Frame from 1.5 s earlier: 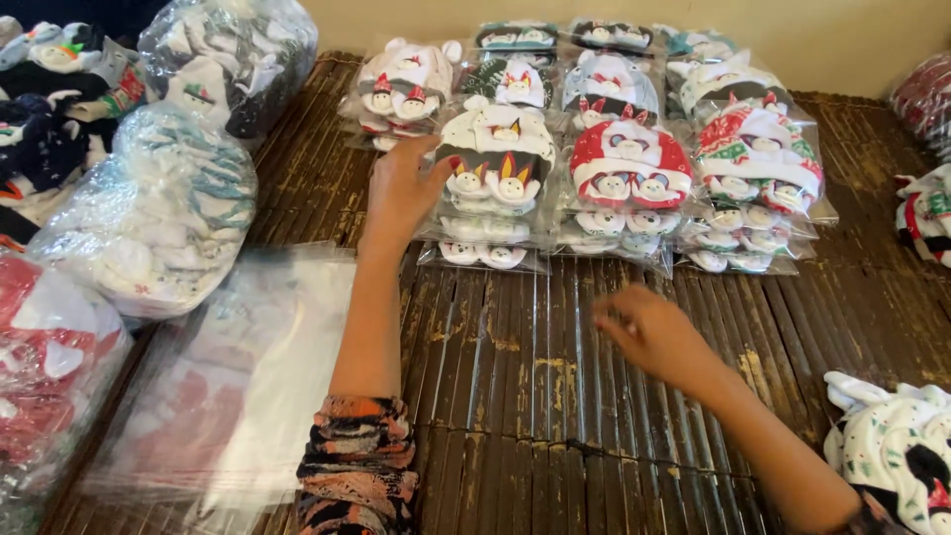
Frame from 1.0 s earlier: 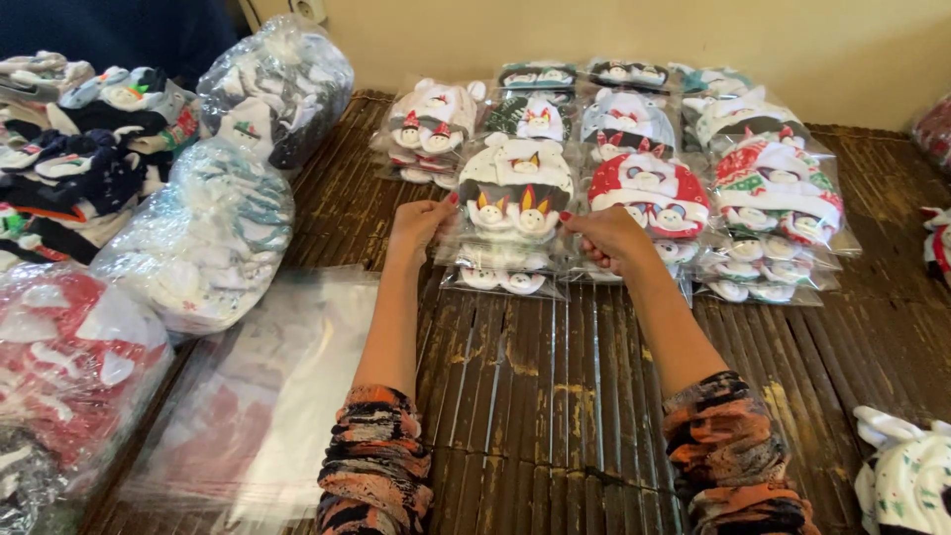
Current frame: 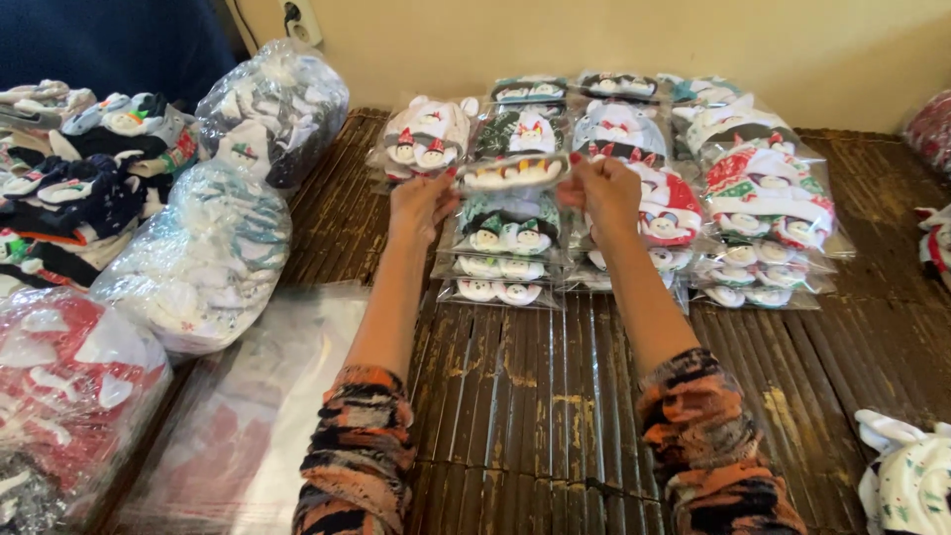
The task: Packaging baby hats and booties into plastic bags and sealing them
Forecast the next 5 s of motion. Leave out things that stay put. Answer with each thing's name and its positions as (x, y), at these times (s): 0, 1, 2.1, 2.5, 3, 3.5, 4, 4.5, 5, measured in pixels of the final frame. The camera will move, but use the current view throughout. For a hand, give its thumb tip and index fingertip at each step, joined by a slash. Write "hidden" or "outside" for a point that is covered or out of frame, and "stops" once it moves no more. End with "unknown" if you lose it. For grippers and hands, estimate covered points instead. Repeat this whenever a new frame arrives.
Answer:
bagged white and black hat set with orange-eared booties: (513, 172) (504, 195) (516, 196) stops
white knotted baby hat with black brim and red-capped snowman: (911, 479) (911, 479) (911, 479) outside (940, 469) outside (611, 410) (594, 400) (561, 385)
white baby bootie with red-capped snowman: hidden hidden hidden hidden (877, 462) (711, 451) (563, 441) (551, 420) (527, 398)
white baby bootie with red-capped snowman: hidden hidden outside outside outside (803, 437) (629, 394) (669, 361) (690, 362)
left hand: (449, 172)/(438, 189) (458, 202)/(452, 176) (547, 326)/(553, 273) (555, 417)/(573, 378) (550, 408)/(563, 381) (556, 399)/(579, 389) (552, 394)/(559, 386) (537, 384)/(538, 367) (501, 356)/(497, 332)
right hand: (578, 161)/(584, 175) (564, 224)/(570, 206) outside/(905, 451) outside (860, 509)/(864, 440) outside (555, 497)/(549, 415) (644, 364)/(670, 339) (628, 395)/(621, 370)

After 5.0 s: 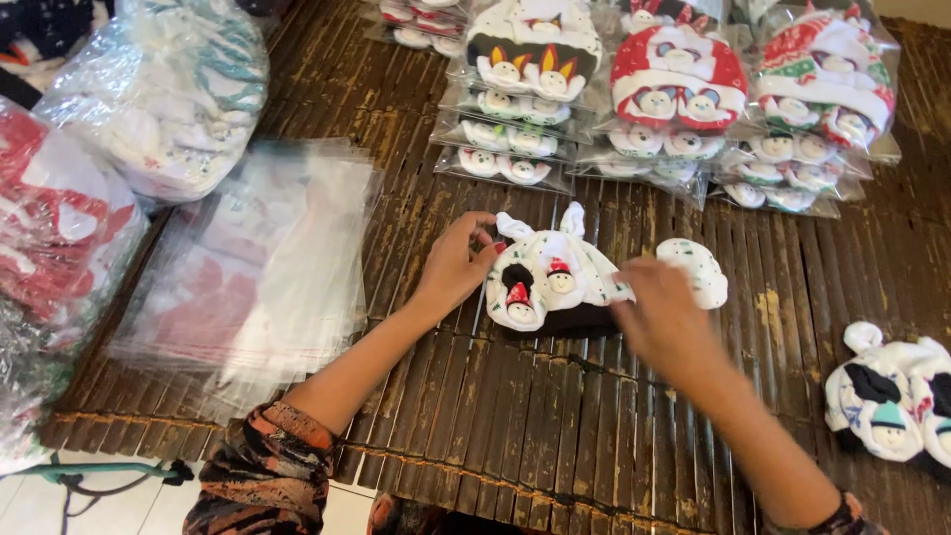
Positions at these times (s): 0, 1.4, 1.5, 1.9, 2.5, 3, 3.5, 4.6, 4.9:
white knotted baby hat with black brim and red-capped snowman: (556, 282) (581, 250) (601, 249) (595, 258) (587, 249) (581, 256) stops
white baby bootie with red-capped snowman: (516, 294) (598, 248) (570, 273) (558, 300) stops
left hand: (494, 248)/(494, 223) (549, 258)/(549, 255) (551, 250)/(552, 252) (567, 274)/(573, 266) (541, 284)/(547, 274) (528, 295)/(543, 283) (523, 304)/(543, 299) (533, 303)/(530, 295) (537, 296)/(538, 285)
right hand: (621, 302)/(619, 277) (607, 267)/(601, 251) (568, 298)/(562, 281) (570, 319)/(561, 294) (567, 319)/(569, 300) (566, 314)/(569, 299) (575, 300)/(567, 293) (708, 265)/(701, 241) (717, 282)/(714, 267)

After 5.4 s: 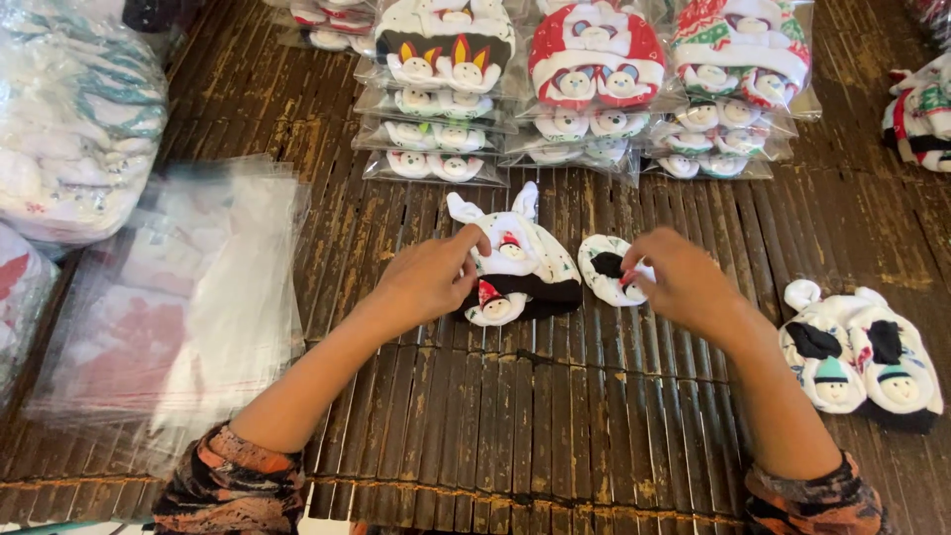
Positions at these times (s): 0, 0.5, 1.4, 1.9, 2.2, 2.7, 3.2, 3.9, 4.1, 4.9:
white baby bootie with red-capped snowman: (614, 270) (603, 251) (560, 280) (560, 304) (556, 303) (553, 307) (554, 310) (554, 303) (555, 307) hidden
left hand: (468, 280)/(483, 256) (529, 274)/(538, 270) (556, 264)/(557, 259) (528, 285)/(550, 267) (533, 286)/(547, 268) (537, 305)/(549, 271) (534, 308)/(543, 281) (531, 305)/(537, 293) (507, 269)/(516, 266) (478, 309)/(481, 288)
right hand: (640, 279)/(637, 268) (621, 267)/(613, 254) (541, 301)/(533, 289) (590, 300)/(579, 295) (569, 312)/(579, 296) (566, 305)/(566, 299) (571, 292)/(566, 286) (560, 281)/(559, 273) (567, 277)/(565, 270) (518, 313)/(513, 288)

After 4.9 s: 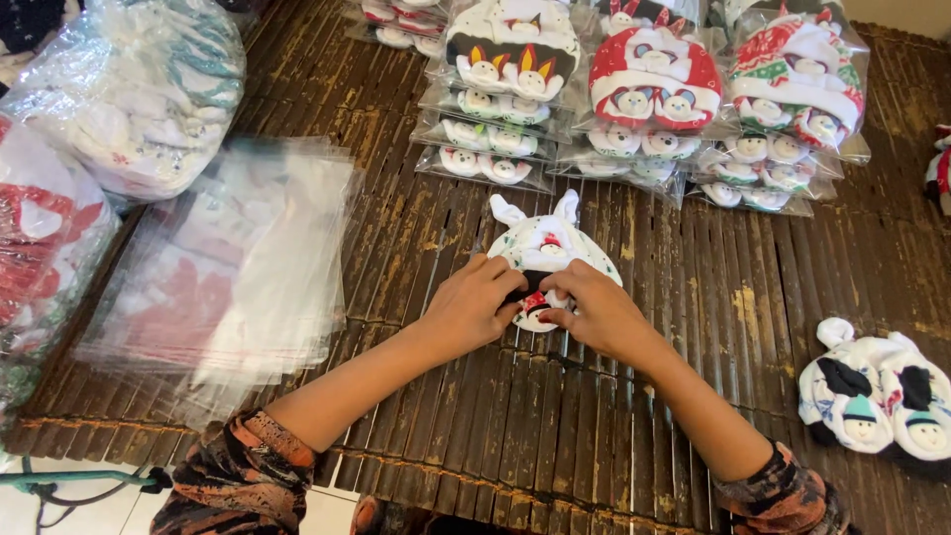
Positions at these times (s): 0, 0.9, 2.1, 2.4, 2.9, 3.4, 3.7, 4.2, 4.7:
clear plastic bag: hidden hidden hidden hidden (247, 267) (417, 249) (486, 259) (487, 231) (484, 177)
left hand: (512, 306)/(517, 286) (502, 312)/(506, 311) (525, 295)/(538, 286) (517, 287)/(527, 278) (261, 280)/(252, 267) (438, 214)/(428, 212) (530, 255)/(515, 209) (477, 264)/(490, 262) (466, 176)/(480, 168)
right hand: (548, 314)/(545, 290) (608, 271)/(601, 266) (594, 281)/(584, 275) (601, 275)/(581, 262) (632, 260)/(615, 244) (555, 322)/(528, 262) (559, 289)/(555, 291) (593, 255)/(589, 274) (570, 280)/(590, 259)

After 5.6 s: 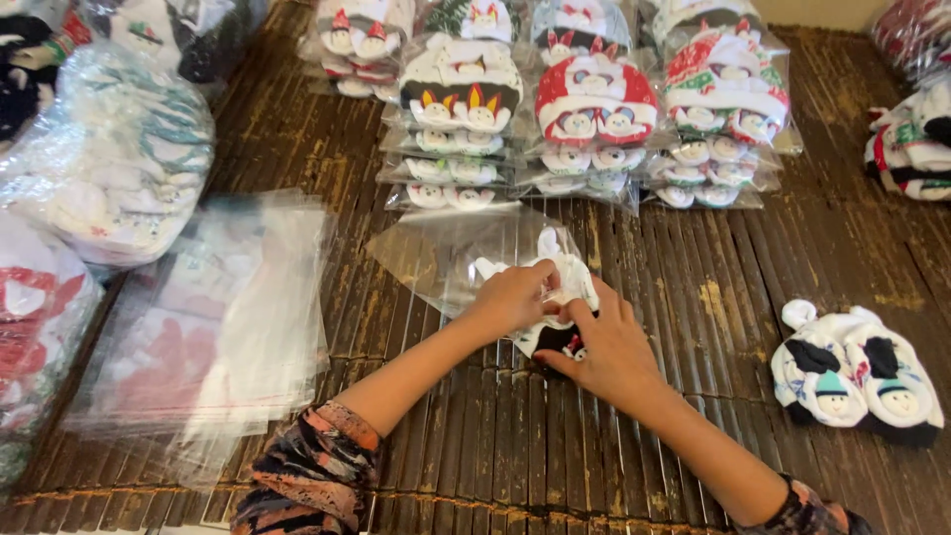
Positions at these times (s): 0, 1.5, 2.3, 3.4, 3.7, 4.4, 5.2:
white knotted baby hat with black brim and red-capped snowman: (553, 297) (545, 312) (546, 330) (525, 318) (532, 322) (528, 307) (528, 309)
white baby bootie with red-capped snowman: (529, 342) hidden hidden (539, 375) (538, 383) (508, 360) (502, 366)
white baby bootie with red-capped snowman: (572, 345) (581, 365) (585, 374) (579, 350) (581, 368) (562, 362) hidden
clear plastic bag: (464, 259) (432, 259) (448, 257) (481, 274) (507, 282) (522, 280) (524, 285)
left hand: (553, 306)/(551, 288) (499, 274)/(511, 246) (512, 272)/(524, 235) (548, 339)/(574, 307) (546, 382)/(560, 316) (493, 341)/(500, 326) (489, 335)/(494, 311)
right hand: (539, 359)/(567, 322) (563, 345)/(573, 330) (562, 345)/(570, 343) (573, 332)/(590, 273) (599, 363)/(597, 302) (582, 338)/(576, 331) (506, 348)/(515, 341)

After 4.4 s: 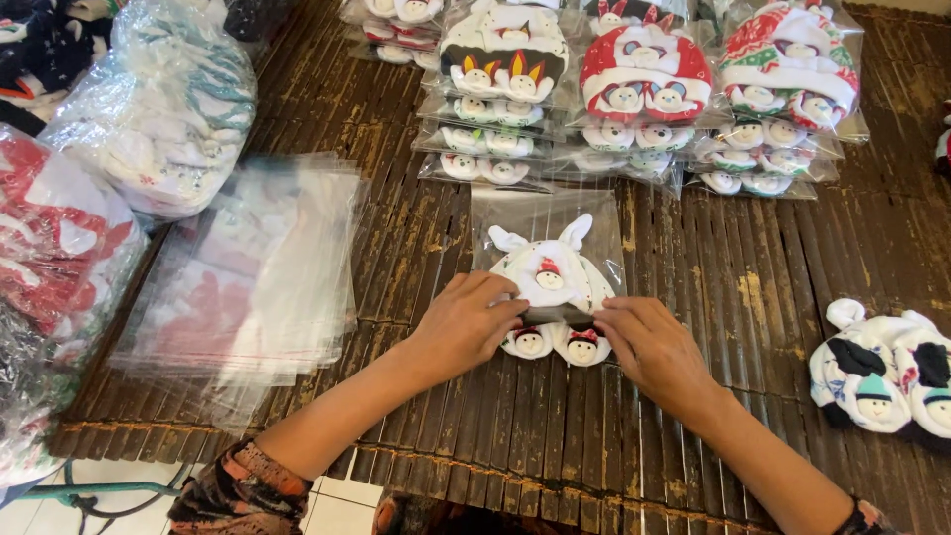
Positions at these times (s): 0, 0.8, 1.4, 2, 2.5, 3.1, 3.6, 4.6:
white baby bootie with red-capped snowman: (582, 346) hidden hidden (580, 351) (581, 349) (584, 339) (585, 337) (578, 327)
left hand: (514, 320)/(521, 305) (509, 313)/(516, 289) (518, 322)/(522, 296) (509, 317)/(516, 307) (562, 373)/(566, 352) (569, 358)/(567, 321) (521, 352)/(521, 276) (523, 343)/(514, 310)
right hand: (605, 323)/(600, 316) (526, 328)/(535, 321) (537, 323)/(541, 328) (572, 304)/(580, 308) (594, 342)/(587, 323) (595, 312)/(597, 298) (613, 351)/(607, 273) (604, 329)/(605, 312)

